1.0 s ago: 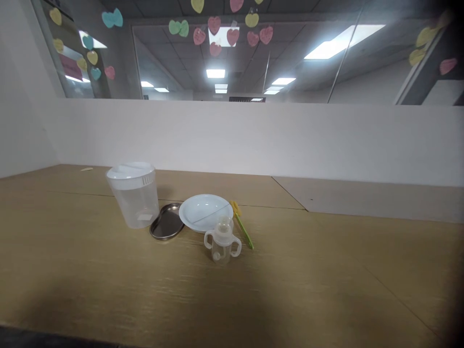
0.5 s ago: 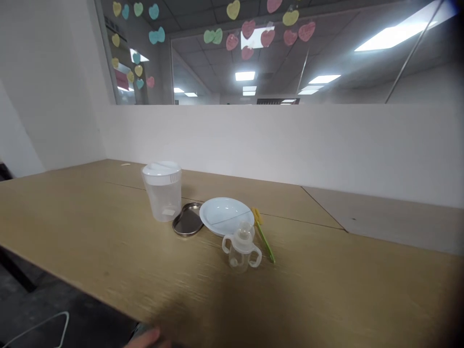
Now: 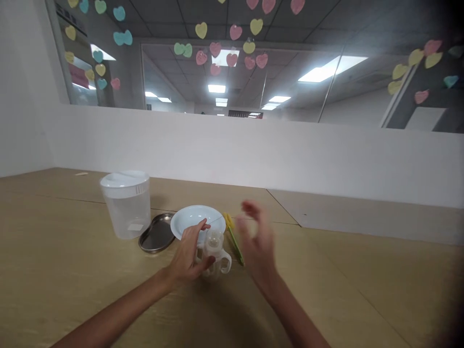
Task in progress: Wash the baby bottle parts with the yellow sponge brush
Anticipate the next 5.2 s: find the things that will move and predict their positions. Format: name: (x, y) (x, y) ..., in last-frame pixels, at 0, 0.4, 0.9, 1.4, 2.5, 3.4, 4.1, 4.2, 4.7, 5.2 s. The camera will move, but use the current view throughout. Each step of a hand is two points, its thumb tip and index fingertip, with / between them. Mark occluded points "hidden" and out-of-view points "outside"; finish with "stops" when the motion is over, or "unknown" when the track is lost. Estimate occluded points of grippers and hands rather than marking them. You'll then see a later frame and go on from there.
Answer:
clear baby bottle with white handles: (213, 261) (216, 268) (205, 268) (205, 265) (208, 268) (206, 268) (204, 264) stops
clear dome bottle cap: (215, 239) (215, 238) (208, 227) (200, 224) stops
white screw collar ring: (213, 248) (213, 248) (213, 248) (213, 248) (197, 248) (200, 250) (199, 242) (200, 238) (204, 208) (217, 210)
clear silicone nipple: (215, 239) (215, 239) (215, 239) (215, 239) (198, 241) (202, 243) (201, 233) (202, 230) (211, 204) (221, 207)
thin straw with white weight: hidden hidden hidden hidden hidden hidden hidden hidden (203, 221) (193, 219)
left hand: (213, 257)/(206, 222) (215, 269)/(210, 238) (210, 263)/(205, 243) (209, 263)/(204, 241) (208, 263)/(204, 238) (209, 267)/(205, 247) (206, 263)/(205, 231) (208, 265)/(206, 233) (198, 220)/(207, 224) (188, 217)/(190, 223)
right hand: (224, 223)/(230, 209) (202, 240)/(210, 228) (202, 224)/(208, 219) (200, 227)/(207, 230) (197, 252)/(203, 244) (205, 253)/(200, 244) (208, 233)/(200, 236) (210, 228)/(201, 229) (220, 202)/(217, 199) (224, 206)/(222, 203)

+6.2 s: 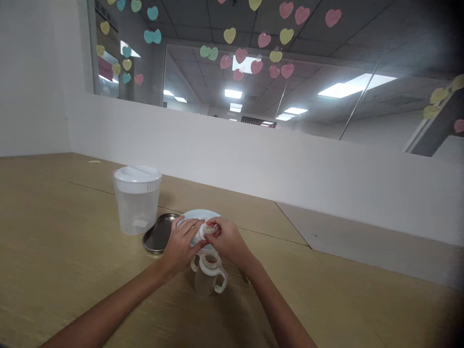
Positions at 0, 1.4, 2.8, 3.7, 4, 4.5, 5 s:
translucent pitcher with white lid: (138, 199) (138, 199) (163, 192) (162, 197) (159, 196) (166, 196) (177, 210)
left hand: (206, 239)/(206, 223) (199, 235)/(201, 231) (160, 168)/(166, 163) (184, 180)/(190, 177) (169, 170)/(176, 166) (159, 163)/(169, 157) (175, 173)/(186, 168)
right hand: (210, 235)/(206, 226) (216, 239)/(216, 236) (254, 258)/(245, 255) (252, 256)/(244, 255) (224, 275)/(230, 253) (216, 276)/(220, 256) (221, 273)/(223, 254)

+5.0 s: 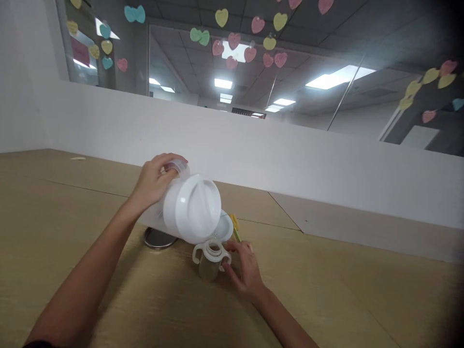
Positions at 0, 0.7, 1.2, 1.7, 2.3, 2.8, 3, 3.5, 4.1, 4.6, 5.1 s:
translucent pitcher with white lid: (181, 207) (136, 194) (134, 197) (131, 199) stops
yellow sponge brush with green handle: (239, 235) (239, 235) (239, 235) (239, 236) (249, 232) (249, 233) (248, 233) (252, 231) (243, 228) (240, 230) (236, 233)
thin straw with white weight: (203, 216) (203, 216) (203, 216) (203, 216) (205, 217) (204, 214) (205, 215) (204, 213) (215, 212) (210, 204) (210, 200)
left hand: (176, 169)/(186, 163) (119, 167)/(119, 166) unknown
right hand: (225, 263)/(226, 245) (223, 261)/(223, 245) (236, 247)/(233, 241) (243, 245)/(239, 241) (248, 240)/(246, 234) (247, 240)/(247, 234) (248, 240)/(247, 235) (251, 239)/(253, 230) (242, 246)/(239, 231) (241, 249)/(236, 233) (238, 249)/(233, 235)

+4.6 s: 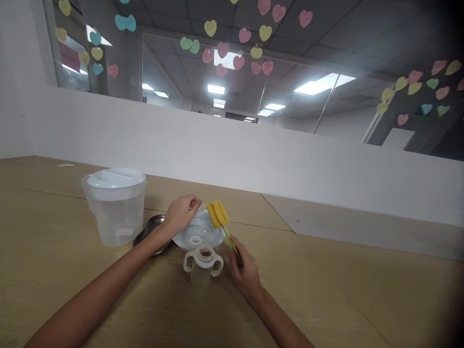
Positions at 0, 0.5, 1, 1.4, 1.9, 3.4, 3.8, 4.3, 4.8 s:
clear dome bottle cap: (195, 227) (195, 227) (195, 227) (195, 227) (195, 227) (195, 227) (199, 230) (198, 215) (209, 212)
thin straw with white weight: (200, 208) (201, 205) (205, 208) (211, 216) (214, 224) hidden (148, 232) stops
left hand: (200, 201)/(199, 207) (199, 199)/(197, 206) (204, 206)/(204, 207) (212, 217)/(210, 218) (212, 226)/(212, 225) unknown

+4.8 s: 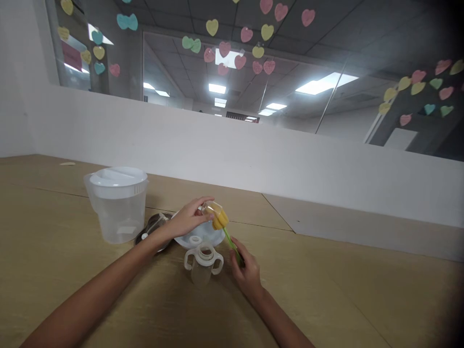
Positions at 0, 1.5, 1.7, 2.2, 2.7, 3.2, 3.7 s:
clear dome bottle cap: (210, 211) hidden (164, 226) stops
clear silicone nipple: (205, 235) (205, 235) (205, 235) (204, 233) (197, 204) (202, 210) (153, 238)

